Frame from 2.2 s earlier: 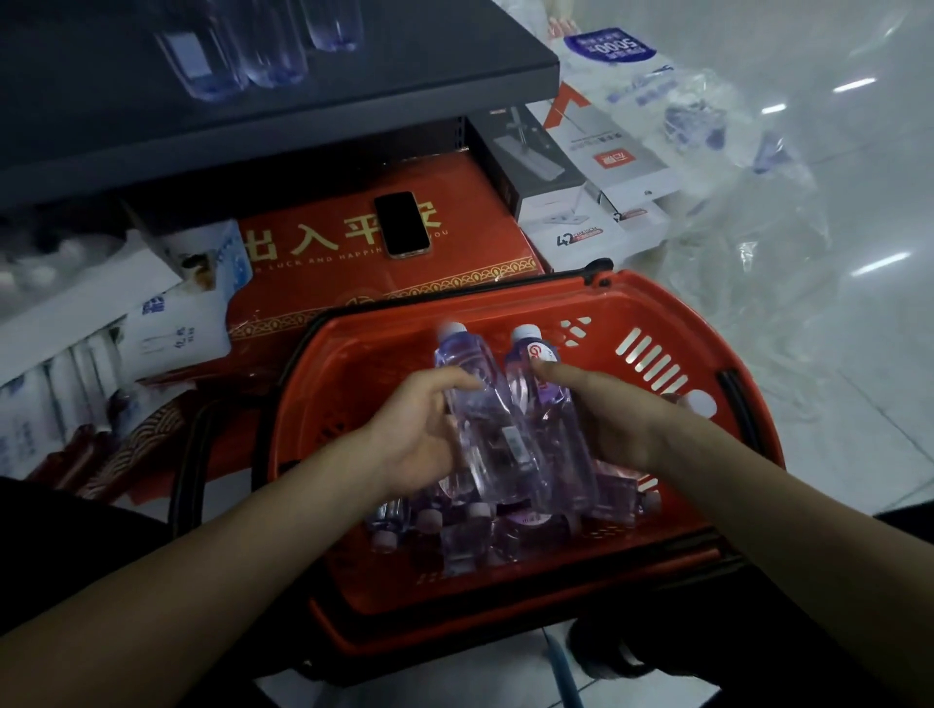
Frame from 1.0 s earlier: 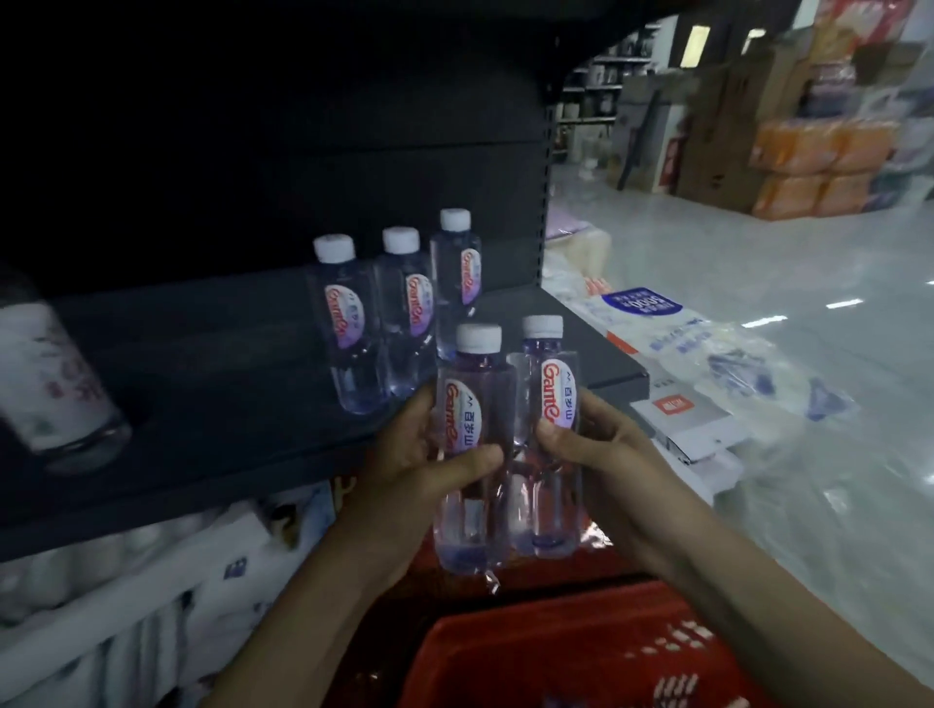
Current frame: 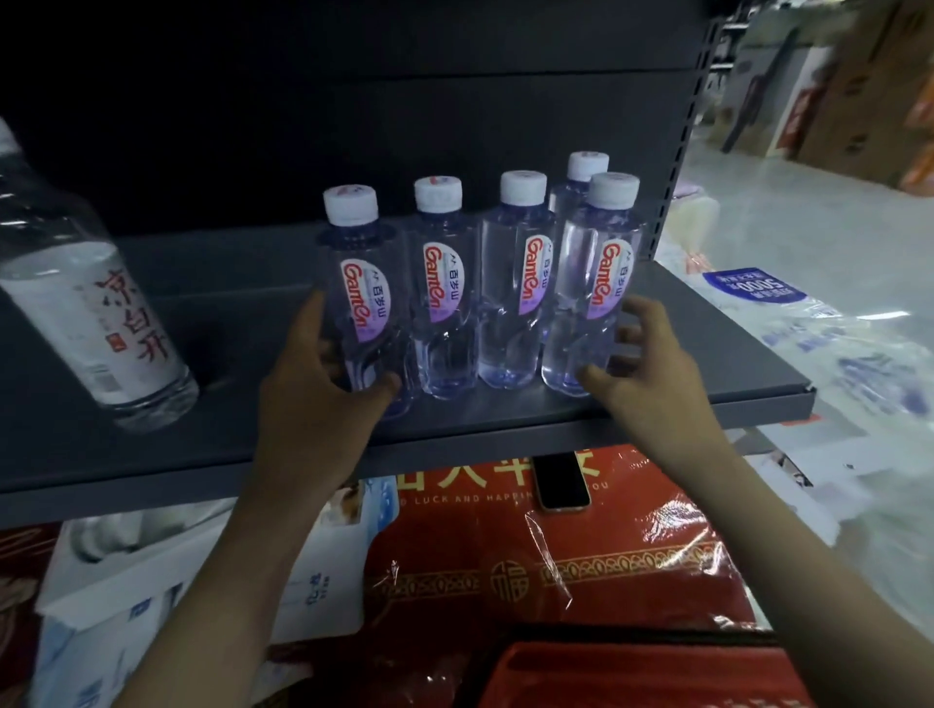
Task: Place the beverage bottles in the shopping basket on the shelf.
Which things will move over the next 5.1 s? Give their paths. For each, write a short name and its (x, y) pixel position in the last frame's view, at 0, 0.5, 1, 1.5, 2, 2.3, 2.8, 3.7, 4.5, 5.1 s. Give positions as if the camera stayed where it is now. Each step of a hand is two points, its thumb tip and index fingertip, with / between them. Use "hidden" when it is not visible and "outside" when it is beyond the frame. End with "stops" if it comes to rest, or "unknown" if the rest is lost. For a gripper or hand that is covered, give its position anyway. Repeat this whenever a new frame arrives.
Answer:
small purple Ganten water bottle: (591, 289) (575, 281) (565, 256) stops
small purple Ganten water bottle: hidden hidden hidden hidden hidden hidden outside outside (613, 449) (523, 322)
small purple Ganten water bottle: hidden hidden hidden hidden hidden hidden outside outside (724, 499) (604, 320)
left hand: (403, 379)/(357, 286) (404, 364)/(374, 276) (511, 582)/(492, 482) outside outside outside outside outside (643, 534)/(631, 435) (552, 358)/(535, 303)
right hand: (576, 368)/(604, 299) (570, 354)/(591, 293) (744, 603)/(724, 522) outside outside outside outside outside (745, 535)/(728, 429) (601, 338)/(607, 270)

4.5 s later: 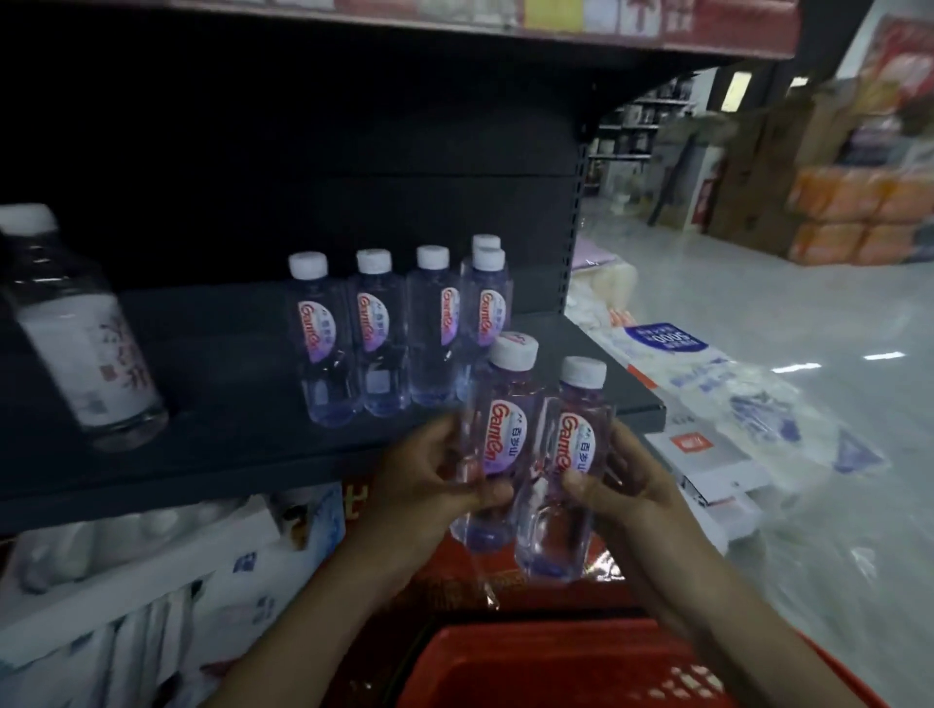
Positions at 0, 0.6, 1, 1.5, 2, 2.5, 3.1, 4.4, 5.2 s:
small purple Ganten water bottle: (495, 442) (434, 353) (447, 350) (453, 334) stops
small purple Ganten water bottle: (566, 470) (495, 351) (503, 349) (505, 334) (493, 332) stops
small purple Ganten water bottle: hidden hidden hidden hidden hidden hidden hidden outside (626, 599)
small purple Ganten water bottle: hidden hidden hidden hidden hidden hidden hidden outside (701, 632)
left hand: (506, 494)/(498, 426) (451, 378)/(437, 338) (462, 399)/(419, 324) (460, 387)/(428, 331) (483, 436)/(440, 355) outside outside outside (650, 618)/(642, 554)
right hand: (563, 483)/(561, 417) (487, 363)/(491, 315) (486, 379)/(510, 314) (494, 378)/(516, 320) (512, 411)/(524, 363) outside outside (689, 678)/(677, 684) (687, 635)/(674, 577)

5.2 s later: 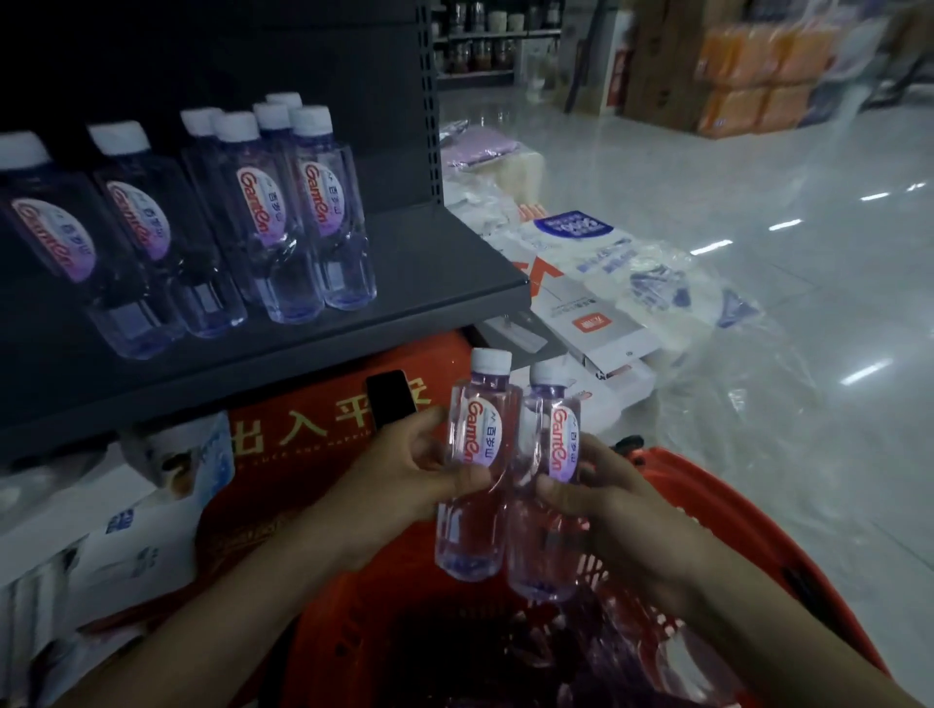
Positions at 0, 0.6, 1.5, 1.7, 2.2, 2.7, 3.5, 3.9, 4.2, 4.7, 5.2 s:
small purple Ganten water bottle: (479, 467) (448, 209) (408, 186) stops
small purple Ganten water bottle: (547, 482) (509, 207) (462, 181) stops
small purple Ganten water bottle: hidden hidden hidden hidden outside outside outside (484, 663) (474, 633) (469, 546) (478, 595)
small purple Ganten water bottle: hidden hidden hidden hidden hidden hidden hidden (615, 682) (609, 615) (536, 552) (537, 628)
left hand: (494, 479)/(490, 422) (467, 226)/(451, 184) (419, 251)/(384, 212) (412, 263)/(372, 212) (462, 501)/(474, 424) outside outside (494, 682)/(489, 660) (480, 633)/(476, 596) (472, 565)/(483, 501) (492, 595)/(490, 565)
right hand: (536, 487)/(527, 438) (497, 230)/(503, 183) (470, 253)/(477, 215) (467, 249)/(471, 229) (545, 458)/(534, 409) (619, 697)/(611, 671) outside/(619, 697) (573, 659)/(581, 671) (582, 562)/(569, 591) (550, 514)/(516, 585) (554, 541)/(504, 608)

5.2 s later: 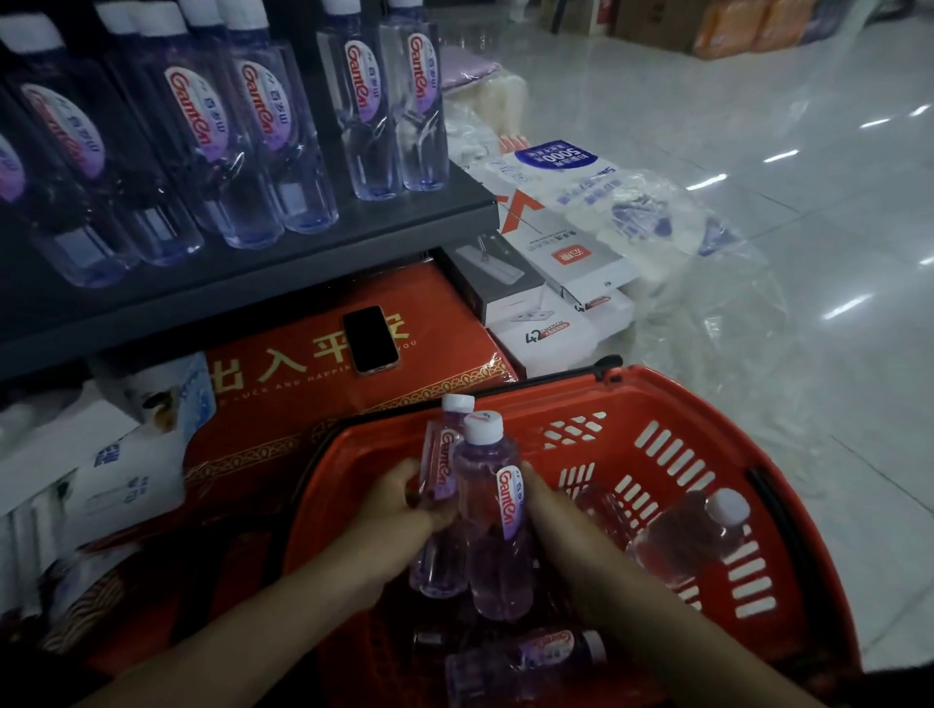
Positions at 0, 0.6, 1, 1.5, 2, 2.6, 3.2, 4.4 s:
small purple Ganten water bottle: (442, 496) (407, 409) (253, 282) outside (9, 188) (49, 170) (35, 163) (35, 163)
small purple Ganten water bottle: (493, 518) (475, 433) (335, 308) (91, 161) (79, 161) (97, 142) (84, 128) (84, 128)
left hand: (461, 503)/(459, 476) (420, 427)/(421, 385) (284, 332)/(263, 253) (38, 221)/outside (86, 267)/outside (102, 261)/outside (226, 335)/(171, 241) (462, 636)/(436, 606)
right hand: (516, 451)/(472, 513) (467, 449)/(464, 456) (345, 352)/(346, 344) (110, 211)/(141, 197) (128, 252)/(156, 169) (158, 233)/(175, 167) (264, 322)/(251, 268) (518, 532)/(521, 527)

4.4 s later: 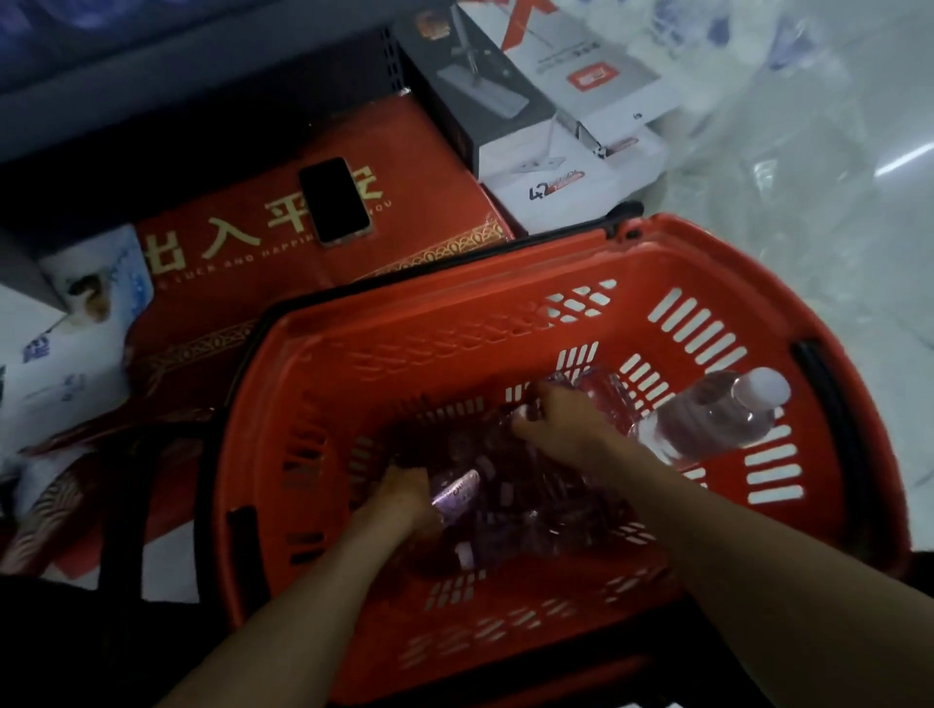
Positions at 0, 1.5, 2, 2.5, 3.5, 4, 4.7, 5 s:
small purple Ganten water bottle: (442, 504) (456, 444) (223, 304) outside outside outside hidden hidden
small purple Ganten water bottle: hidden (509, 430) (348, 317) outside outside outside hidden hidden
left hand: (454, 517)/(428, 488) (475, 473)/(464, 437) (273, 376)/(258, 259) outside outside outside (432, 509)/(433, 490) (455, 510)/(452, 481)
right hand: (514, 417)/(517, 411) (506, 469)/(488, 445) (363, 412)/(367, 287) outside outside outside (557, 410)/(543, 391) (557, 501)/(554, 487)

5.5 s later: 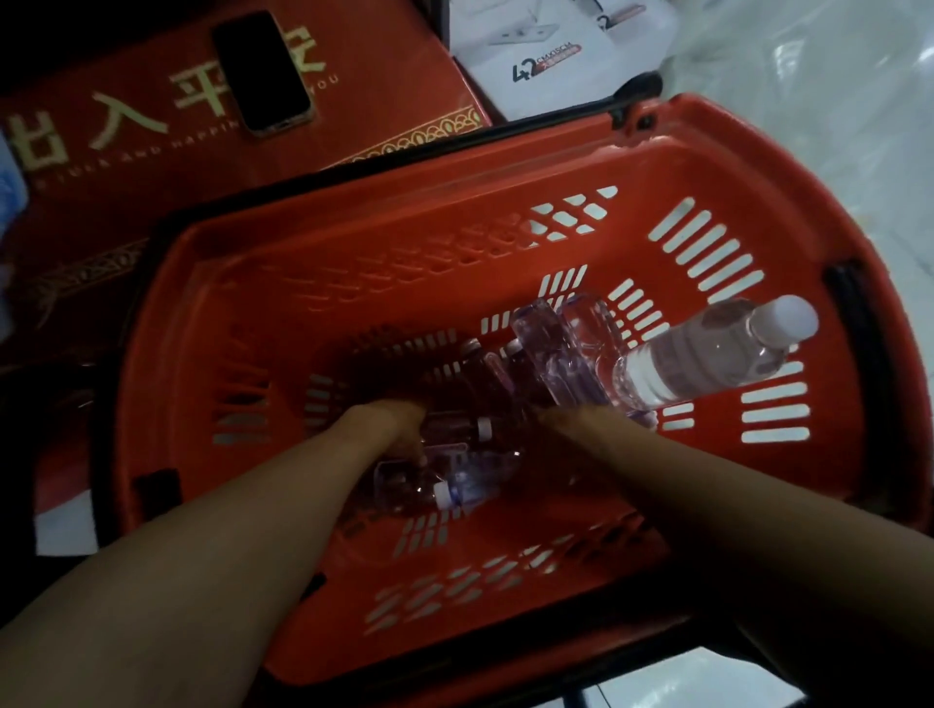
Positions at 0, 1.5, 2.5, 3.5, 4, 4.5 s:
small purple Ganten water bottle: (438, 431) (273, 171) hidden outside outside outside
small purple Ganten water bottle: hidden (432, 200) hidden outside outside outside
left hand: (424, 460)/(425, 422) (260, 231)/(241, 80) unknown
right hand: (548, 438)/(531, 407) (368, 238)/(384, 132) unknown

